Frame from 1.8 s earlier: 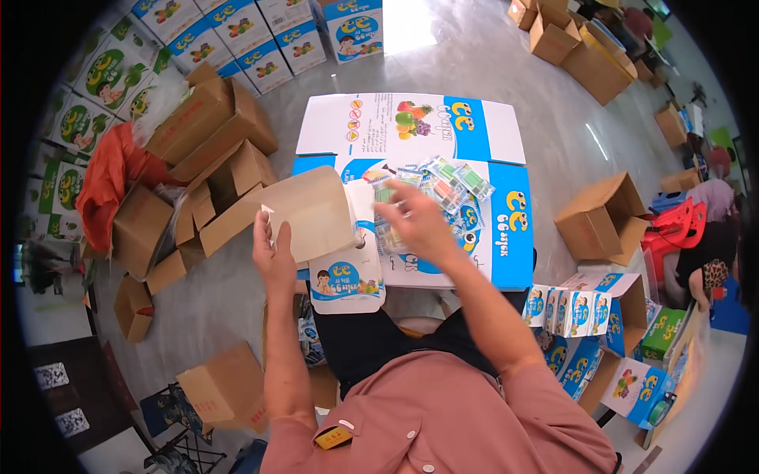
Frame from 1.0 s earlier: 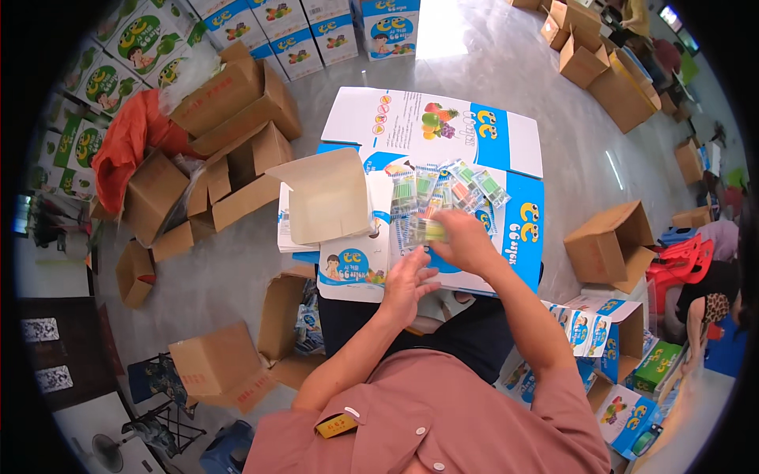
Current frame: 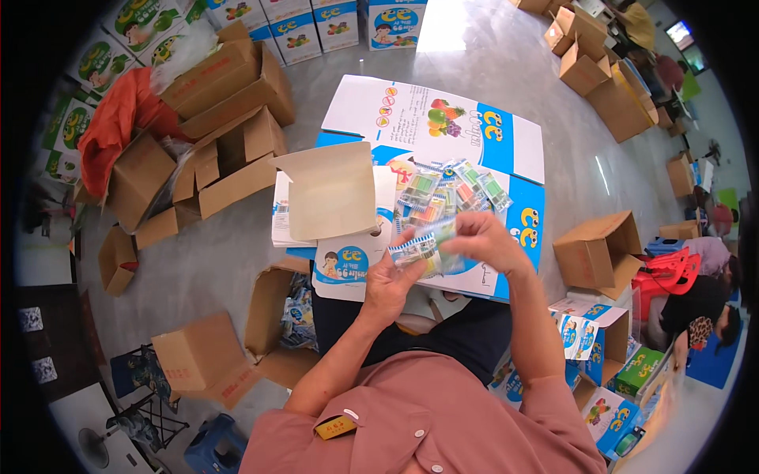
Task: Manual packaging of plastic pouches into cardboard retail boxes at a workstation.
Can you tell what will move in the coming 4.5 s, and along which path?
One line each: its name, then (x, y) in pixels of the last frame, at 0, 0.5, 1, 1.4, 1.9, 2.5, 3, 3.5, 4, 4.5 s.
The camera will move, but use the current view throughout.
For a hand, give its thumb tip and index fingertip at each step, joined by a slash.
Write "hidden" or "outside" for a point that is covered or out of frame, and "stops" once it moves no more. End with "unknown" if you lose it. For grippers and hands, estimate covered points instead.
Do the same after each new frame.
stack of blue-edged candy pouches: (416, 254) (396, 283) (401, 274) (389, 278) (395, 281) (399, 268) (401, 268) (395, 272) (401, 273) (405, 272)
left hand: (420, 260)/(418, 241) (393, 275)/(393, 260) (393, 268)/(405, 253) (394, 284)/(394, 258) (398, 279)/(394, 260) (400, 267)/(403, 251) (398, 266)/(404, 250) (397, 270)/(392, 249) (397, 270)/(403, 253) (396, 270)/(401, 254)
right hand: (451, 236)/(449, 236) (426, 172)/(440, 169) (421, 173)/(433, 167) (449, 185)/(455, 185) (432, 208)/(452, 208) (422, 210)/(438, 218) (433, 222)/(442, 225) (430, 213)/(443, 217) (423, 252)/(427, 249) (442, 208)/(449, 213)

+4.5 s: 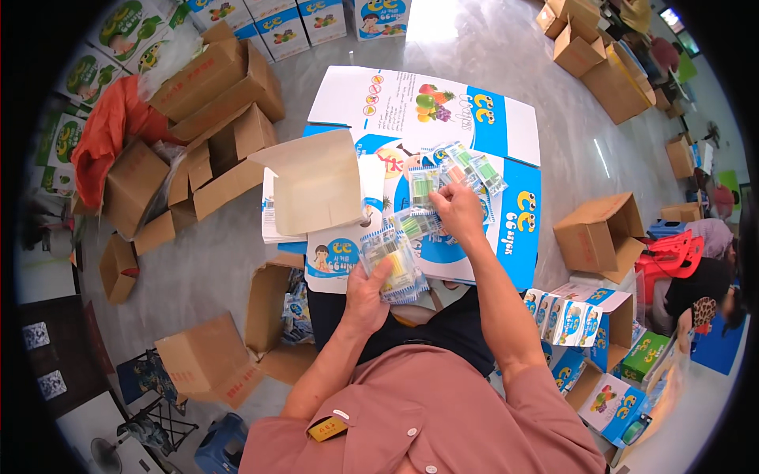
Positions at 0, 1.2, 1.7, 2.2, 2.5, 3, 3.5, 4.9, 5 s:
stack of blue-edged candy pouches: (393, 263) (408, 266) (397, 274) (410, 267) (412, 259) (416, 256) (418, 246) (412, 238) (411, 235)
left hand: (385, 261)/(390, 245) (414, 273)/(407, 240) (400, 279)/(403, 261) (409, 265)/(415, 248) (419, 261)/(418, 241) (420, 254)/(425, 234) (423, 249)/(422, 228) (422, 242)/(418, 216) (422, 241)/(418, 215)
right hand: (432, 195)/(439, 199) (428, 266)/(415, 261) (411, 294)/(412, 261) (436, 239)/(442, 228) (470, 205)/(471, 196) (478, 213)/(470, 208) (457, 161)/(469, 152) (448, 158)/(457, 156) (443, 160)/(453, 158)

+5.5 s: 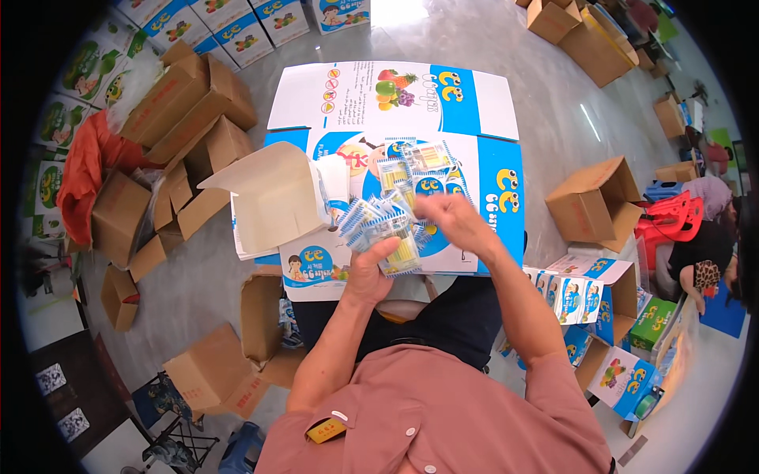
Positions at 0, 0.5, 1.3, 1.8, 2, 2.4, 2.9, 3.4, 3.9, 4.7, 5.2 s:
stack of blue-edged candy pouches: (384, 235) (384, 239) (396, 241) (422, 240) (418, 237) (401, 245) (449, 239) (452, 245) (458, 239) (250, 218) (286, 194)
left hand: (394, 242)/(392, 212) (392, 248)/(392, 220) (413, 259)/(409, 225) (440, 269)/(423, 213) (440, 259)/(413, 204) (427, 270)/(411, 230) (462, 264)/(437, 197) (456, 263)/(448, 201) (462, 266)/(453, 208) (274, 230)/(266, 197) (301, 185)/(281, 170)
right hand: (420, 204)/(416, 211) (447, 172)/(430, 154) (423, 213)/(444, 215) (446, 231)/(437, 218) (454, 185)/(442, 165) (452, 175)/(441, 158) (481, 215)/(461, 211) (505, 222)/(463, 201) (474, 225)/(469, 200) (345, 182)/(355, 159) (310, 190)/(321, 161)

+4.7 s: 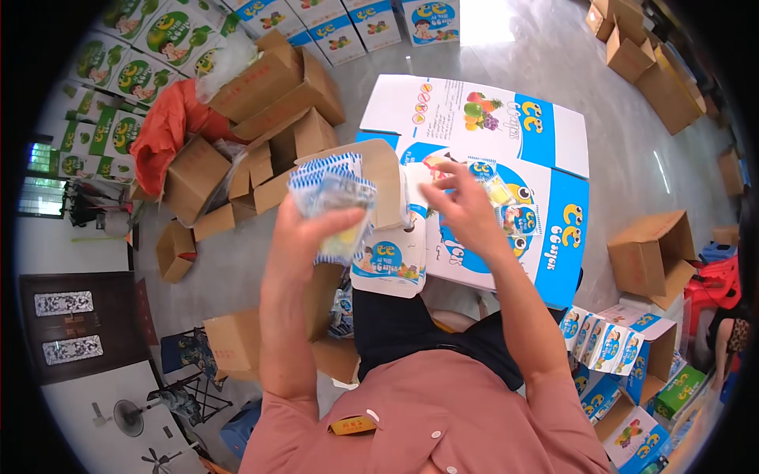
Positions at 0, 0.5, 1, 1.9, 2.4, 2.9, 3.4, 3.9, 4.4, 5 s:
open white cardboard retail box: (377, 186) (355, 188) (358, 179) (372, 185) (379, 200) stops
stack of blue-edged candy pouches: (333, 204) (364, 192) (373, 184) (375, 195) (385, 204) stops
loose bunch of blue-edged candy pouches: hidden hidden hidden hidden hidden hidden hidden (391, 329) (366, 329) (295, 324)
left hand: (358, 216)/(354, 187) (384, 185)/(366, 168) (392, 203)/(377, 175) (357, 201)/(357, 191) (289, 293)/(293, 291) (377, 312)/(357, 293) (396, 328)/(380, 313) (392, 326)/(387, 315) (361, 333)/(360, 319) (292, 337)/(281, 320)
right hand: (426, 189)/(437, 170) (391, 191)/(404, 167) (398, 186)/(407, 170) (425, 186)/(427, 164) (504, 183)/(507, 174) (529, 250)/(531, 245) (590, 269)/(590, 261) (589, 268)/(589, 257) (544, 234)/(543, 224) (524, 237)/(526, 213)

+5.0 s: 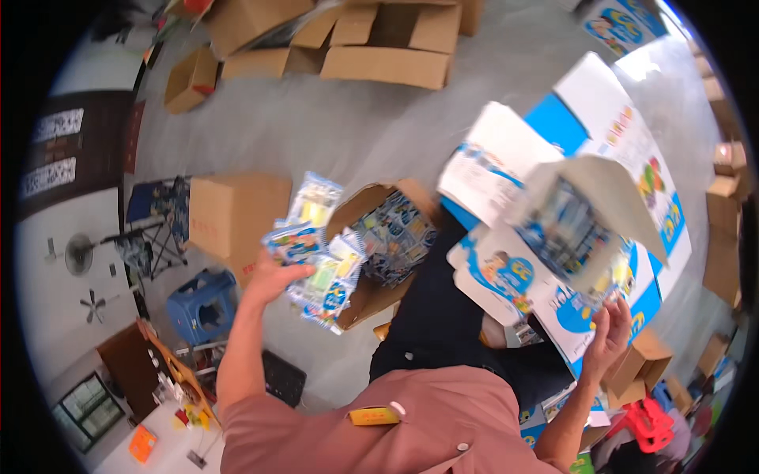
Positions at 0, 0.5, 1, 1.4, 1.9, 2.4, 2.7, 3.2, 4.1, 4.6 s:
loose bunch of blue-edged candy pouches: (315, 252) (384, 311) (613, 263) (595, 251) (598, 242) stops
stack of blue-edged candy pouches: hidden hidden hidden hidden (600, 318) (567, 312) (559, 328) (559, 322) (561, 297) (551, 295)
left hand: (307, 268)/(298, 237) (353, 367)/(343, 270) (620, 277)/(622, 252) (606, 262)/(588, 200) (602, 315)/(607, 273) (583, 295)/(584, 292) (580, 310)/(581, 313) (571, 297)/(579, 297) (581, 298)/(579, 281) (565, 278)/(568, 273)
right hand: (602, 315)/(617, 298) (590, 325)/(605, 316) (612, 319)/(610, 305) (603, 300)/(604, 295) (601, 320)/(601, 314) (615, 324)/(636, 315) (613, 291)/(627, 277) (560, 363)/(569, 346) (617, 306)/(631, 294) (614, 279)/(628, 266)

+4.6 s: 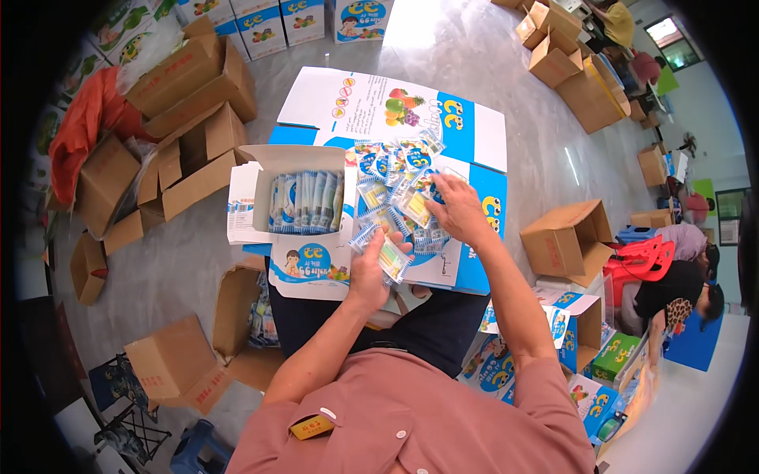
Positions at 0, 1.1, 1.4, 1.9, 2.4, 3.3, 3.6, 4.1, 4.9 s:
stack of blue-edged candy pouches: (383, 252) (379, 250) (390, 261) (396, 263) (389, 253) (378, 248) (383, 256) (394, 255) (394, 259)
left hand: (377, 231)/(387, 226) (389, 235)/(396, 234) (395, 244)/(398, 242) (401, 249)/(410, 241) (403, 251)/(397, 235) (395, 246)/(390, 233) (389, 248)/(391, 239) (410, 260)/(407, 245) (401, 252)/(400, 242)
right hand: (435, 197)/(438, 177) (404, 263)/(400, 248) (457, 196)/(456, 178) (447, 260)/(437, 237) (450, 243)/(449, 225) (416, 261)/(407, 233) (464, 199)/(457, 177) (419, 254)/(417, 249) (423, 261)/(427, 255)

